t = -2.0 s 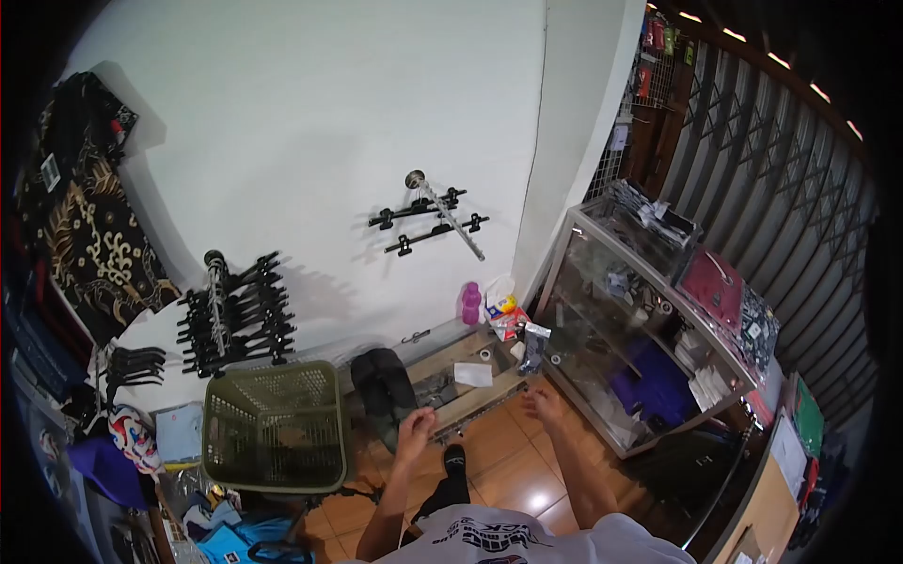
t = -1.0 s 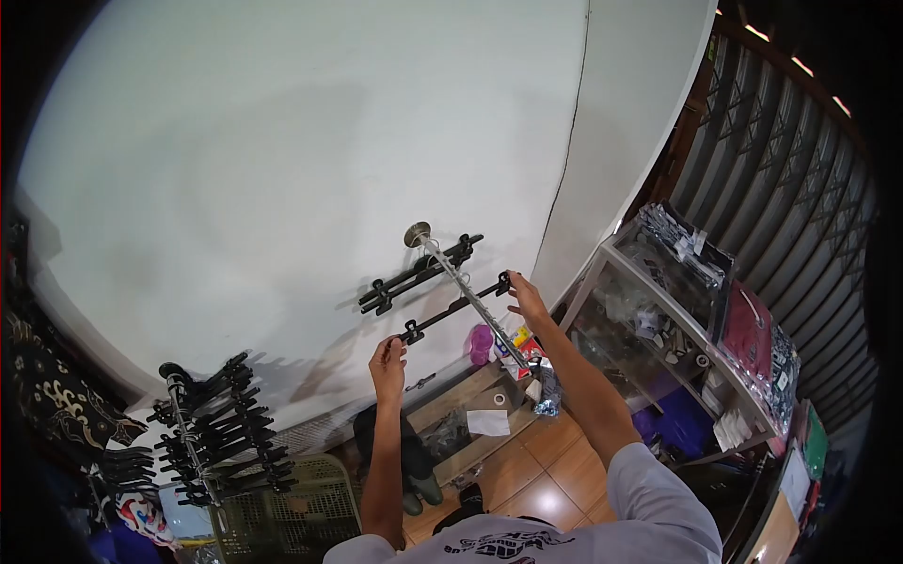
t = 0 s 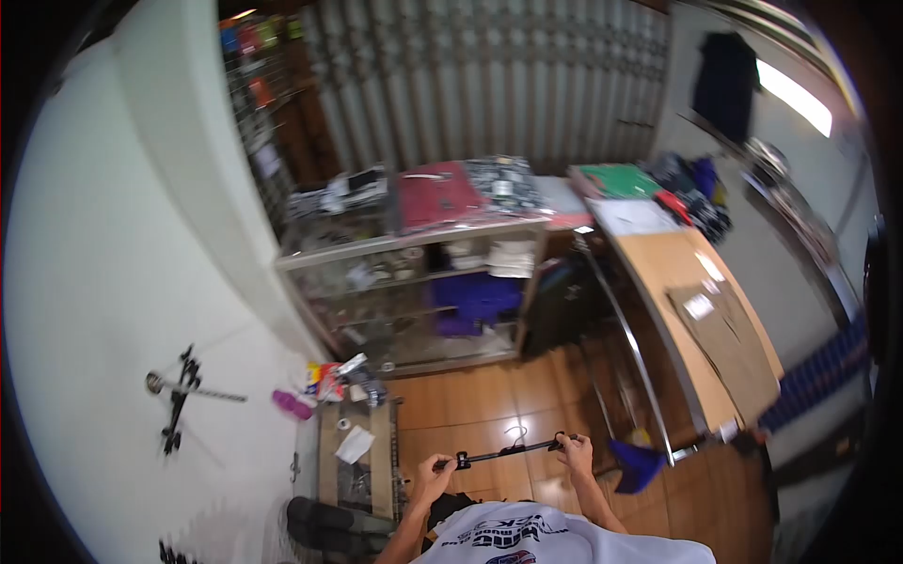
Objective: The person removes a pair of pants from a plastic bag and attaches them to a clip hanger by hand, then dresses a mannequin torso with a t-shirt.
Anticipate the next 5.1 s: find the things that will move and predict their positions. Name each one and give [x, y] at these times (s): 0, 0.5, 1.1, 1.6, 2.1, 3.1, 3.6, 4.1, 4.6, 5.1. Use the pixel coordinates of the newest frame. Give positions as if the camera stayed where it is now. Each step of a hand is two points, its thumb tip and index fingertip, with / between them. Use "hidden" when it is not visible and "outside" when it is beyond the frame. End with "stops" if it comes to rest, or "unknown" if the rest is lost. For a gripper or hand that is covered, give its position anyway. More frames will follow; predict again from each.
black clip hanger: [511, 451] [665, 476] [730, 446] [745, 402] [743, 354] [693, 278] stops
left hand: [454, 461]/[453, 460] [627, 450]/[625, 447] [700, 417]/[698, 419] [711, 388]/[707, 388] [711, 365]/[699, 367] [673, 296]/[656, 286] [673, 295]/[656, 285] [672, 298]/[653, 290] [677, 288]/[667, 289] [671, 289]/[661, 290]
right hand: [559, 435]/[570, 434] [702, 498]/[698, 501] [758, 476]/[755, 476] [779, 417]/[776, 415] [772, 344]/[768, 345] [719, 277]/[719, 277] [717, 255]/[714, 253] [674, 287]/[668, 276] [667, 267]/[663, 268] [670, 276]/[666, 277]

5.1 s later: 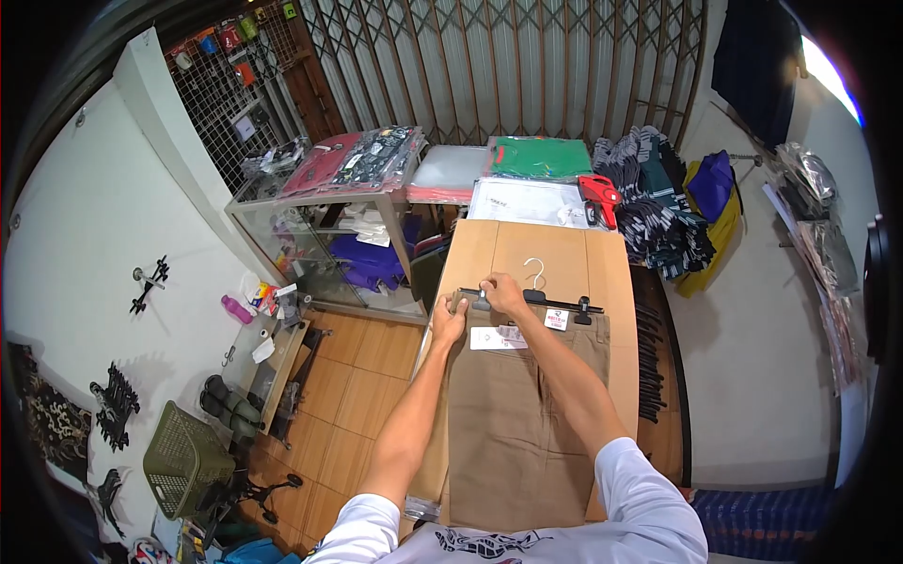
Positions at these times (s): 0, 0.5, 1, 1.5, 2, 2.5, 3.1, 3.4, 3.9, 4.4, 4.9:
black clip hanger: [535, 299] [531, 300] [531, 296] [523, 295] [523, 288] [525, 297] [532, 300] [534, 307] [557, 403] outside outside
khaki pants: [516, 420] [515, 416] [527, 416] [530, 417] [531, 419] [532, 418] [522, 422] [524, 425] [525, 475] outside outside
left hand: [466, 299]/[458, 296] [469, 308]/[451, 293] [472, 306]/[455, 279] [597, 277]/[578, 289] [594, 255]/[577, 270] [598, 276]/[583, 289] [474, 325]/[444, 303] [467, 323]/[455, 313] [466, 404]/[469, 400] outside/[480, 561] outside
right hand: [482, 283]/[485, 284] [562, 311]/[583, 294] [581, 324]/[595, 309] [589, 326]/[594, 319] [592, 325]/[591, 323] [595, 324]/[595, 318] [588, 327]/[591, 319] [596, 344]/[597, 334] [634, 458]/[635, 446] outside unknown

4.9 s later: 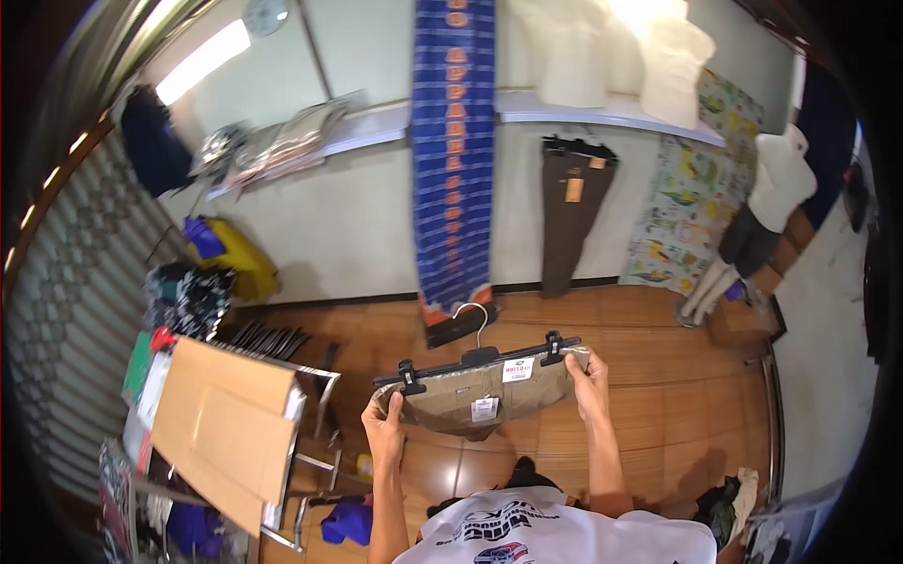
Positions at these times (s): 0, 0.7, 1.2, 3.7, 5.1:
black clip hanger: [480, 360] [631, 270] [614, 199] [583, 156] [583, 156]
khaki pants: [480, 398] [614, 325] [604, 253] [575, 196] [575, 196]
left hand: [399, 391]/[402, 390] [568, 273]/[570, 274] [563, 200]/[564, 205] [549, 337]/[545, 339] [525, 126]/[518, 126]
right hand: [568, 355]/[564, 352] [687, 293]/[684, 296] [661, 219]/[661, 225] [622, 300]/[622, 304] [600, 105]/[595, 104]

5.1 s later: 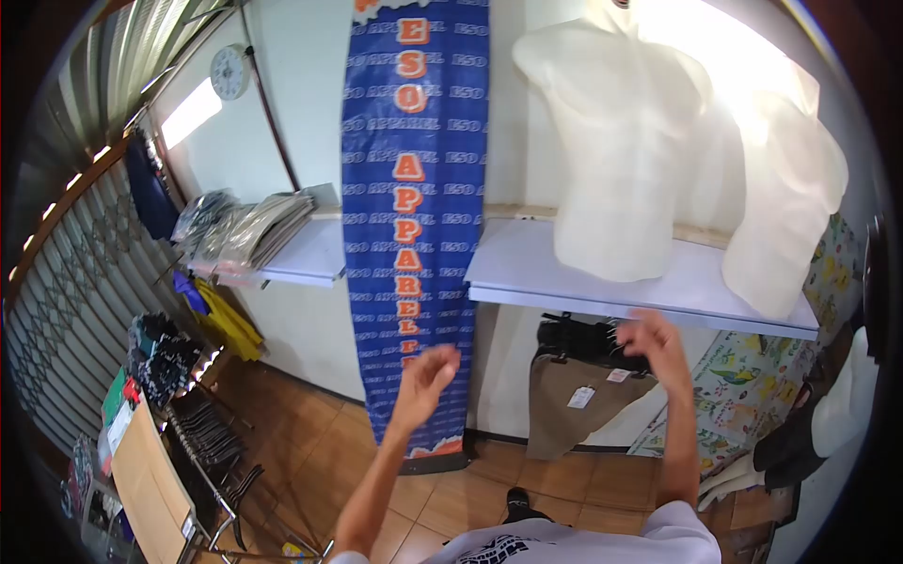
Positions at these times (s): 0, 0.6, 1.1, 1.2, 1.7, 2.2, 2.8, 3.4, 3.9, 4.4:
white male mannequin torso: [615, 152] [615, 152] [611, 150] [607, 151] [393, 212] [218, 509] outside hidden hidden hidden
left hand: [452, 370]/[452, 354] [549, 73]/[535, 94] [557, 79]/[539, 80] [547, 78]/[528, 77] [197, 226]/[233, 227] outside unknown
right hand: [637, 330]/[631, 316] [712, 106]/[695, 116] [699, 99]/[689, 100] [701, 94]/[688, 92] [597, 92]/[554, 88] [247, 487]/[249, 453] outside unknown

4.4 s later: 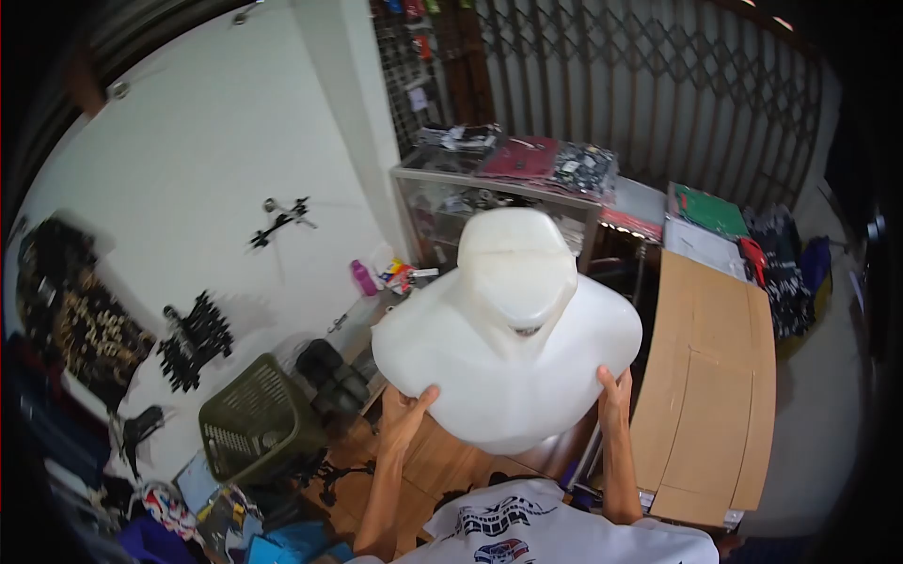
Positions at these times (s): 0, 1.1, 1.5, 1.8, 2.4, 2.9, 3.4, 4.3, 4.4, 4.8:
white male mannequin torso: [511, 352] [738, 196] [764, 207] [771, 216] [771, 228] stops
left hand: [437, 385]/[420, 365] [673, 152]/[680, 145] [724, 144]/[728, 153] [739, 149]/[740, 157] [623, 281]/[627, 282] [607, 327]/[616, 329] [487, 424]/[496, 441] [400, 544]/[410, 554] [384, 557]/outside outside
right hand: [599, 369]/[608, 345] [748, 221]/[791, 235] [785, 211]/[808, 230] [793, 214]/[812, 235] [622, 321]/[639, 336] [527, 394]/[528, 407] [407, 383]/[402, 382] [363, 494]/[362, 494] [356, 509]/[354, 508] [326, 548]/[325, 547]

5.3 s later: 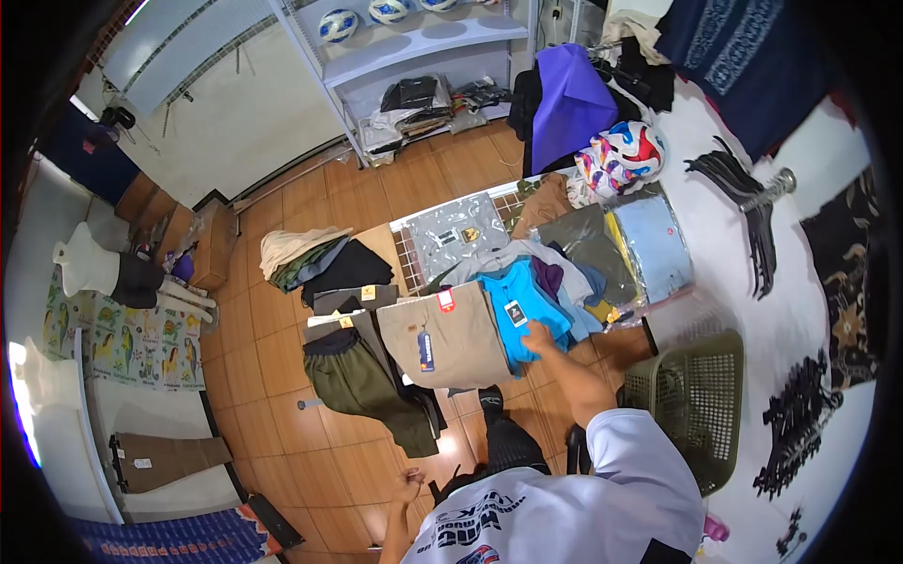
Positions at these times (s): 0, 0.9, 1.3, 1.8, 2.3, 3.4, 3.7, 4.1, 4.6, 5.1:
bright blue t-shirt: [523, 310] [524, 316] [539, 313] [546, 296] [519, 316] outside outside outside outside outside
left hand: [423, 472]/[417, 470] [414, 439]/[415, 437] [418, 436]/[421, 436] [427, 415]/[424, 413] [428, 420]/[419, 410] outside outside unknown
right hand: [523, 338]/[528, 326] [550, 286]/[553, 283] [586, 278]/[588, 270] [594, 247]/[594, 228] [499, 308]/[478, 293] outside outside unknown

